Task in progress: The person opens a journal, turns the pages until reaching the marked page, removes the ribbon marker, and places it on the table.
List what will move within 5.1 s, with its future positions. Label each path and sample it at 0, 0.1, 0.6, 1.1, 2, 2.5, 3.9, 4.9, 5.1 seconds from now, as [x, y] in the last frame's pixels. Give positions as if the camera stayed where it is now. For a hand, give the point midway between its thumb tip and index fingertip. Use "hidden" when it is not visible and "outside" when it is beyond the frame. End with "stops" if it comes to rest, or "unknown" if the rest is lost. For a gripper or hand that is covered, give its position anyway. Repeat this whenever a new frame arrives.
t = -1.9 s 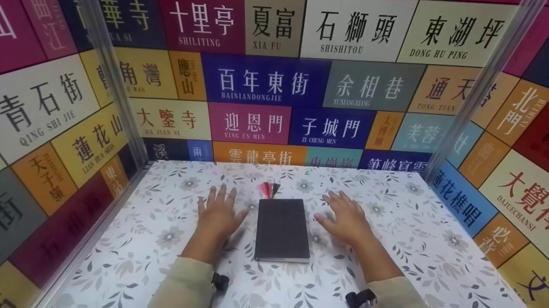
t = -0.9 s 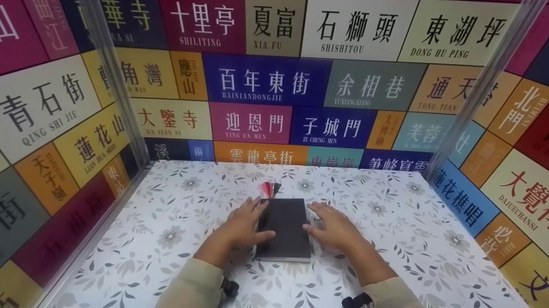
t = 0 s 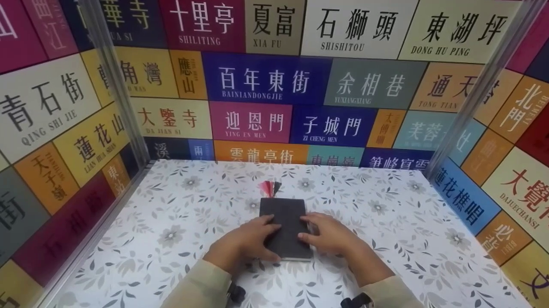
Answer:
black hardcover journal: [285, 228] [285, 229] [285, 226] [285, 226] [282, 228] [272, 227] [259, 227] stops
right hand: [306, 221] [305, 220] [305, 211] [301, 204] [301, 209] [298, 219] [298, 236] [301, 246] [301, 246]

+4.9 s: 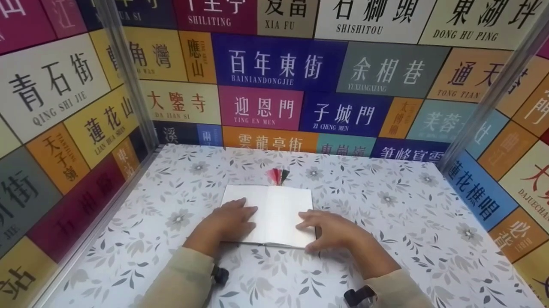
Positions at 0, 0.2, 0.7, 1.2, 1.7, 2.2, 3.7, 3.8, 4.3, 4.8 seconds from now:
left hand: [261, 212] [263, 214] [266, 218] [267, 219] [266, 218] [269, 219] [275, 222] [274, 222] [274, 210] [272, 199]
right hand: [307, 235] [308, 235] [309, 236] [310, 238] [314, 232] [310, 223] [302, 212] [302, 212] [302, 205] [300, 211]

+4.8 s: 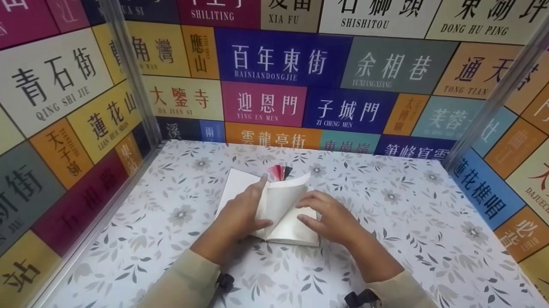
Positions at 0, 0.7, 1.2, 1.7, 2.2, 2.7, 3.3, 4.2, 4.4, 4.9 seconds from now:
left hand: [275, 195] [275, 200] [270, 203] [266, 205] [264, 211] [266, 214] [266, 217] [275, 216] [277, 217] [278, 221]
right hand: [303, 208] [302, 220] [304, 224] [306, 228] [307, 231] [308, 233] [309, 233] [310, 221] [308, 217] [303, 207]

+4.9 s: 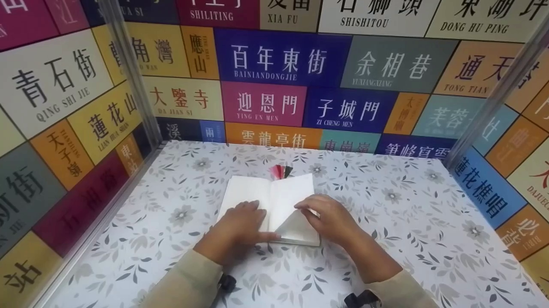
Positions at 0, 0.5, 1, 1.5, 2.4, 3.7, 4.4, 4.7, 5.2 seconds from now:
left hand: [278, 221] [277, 220] [278, 210] [277, 203] [276, 198] [276, 210] stops
right hand: [303, 206] [301, 205] [302, 204] [301, 203] [300, 209] [300, 218] [300, 224] [303, 229] [306, 233]

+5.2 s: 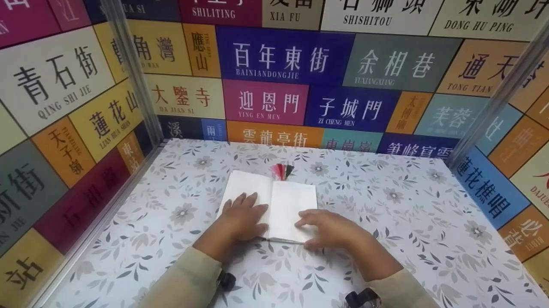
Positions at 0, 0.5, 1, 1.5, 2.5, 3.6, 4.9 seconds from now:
cream bookmark with pink ribbon: hidden hidden [285, 227] [285, 227] [285, 227] [285, 227] [279, 208]
right hand: [307, 232] [309, 232] [309, 223] [305, 210] [304, 202] [298, 204] [280, 202]

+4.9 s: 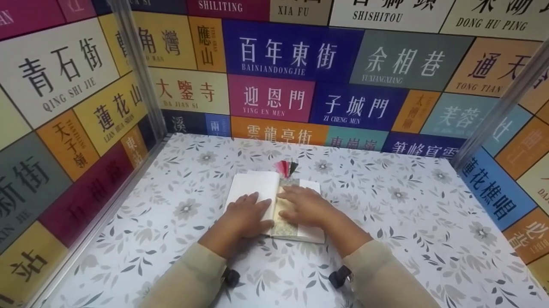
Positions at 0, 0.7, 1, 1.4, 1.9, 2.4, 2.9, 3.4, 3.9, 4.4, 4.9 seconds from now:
cream bookmark with pink ribbon: [287, 207] [296, 209] [299, 210] [303, 211] [306, 211] [315, 213] [319, 213] [321, 213] [329, 213] [337, 214] [349, 215]

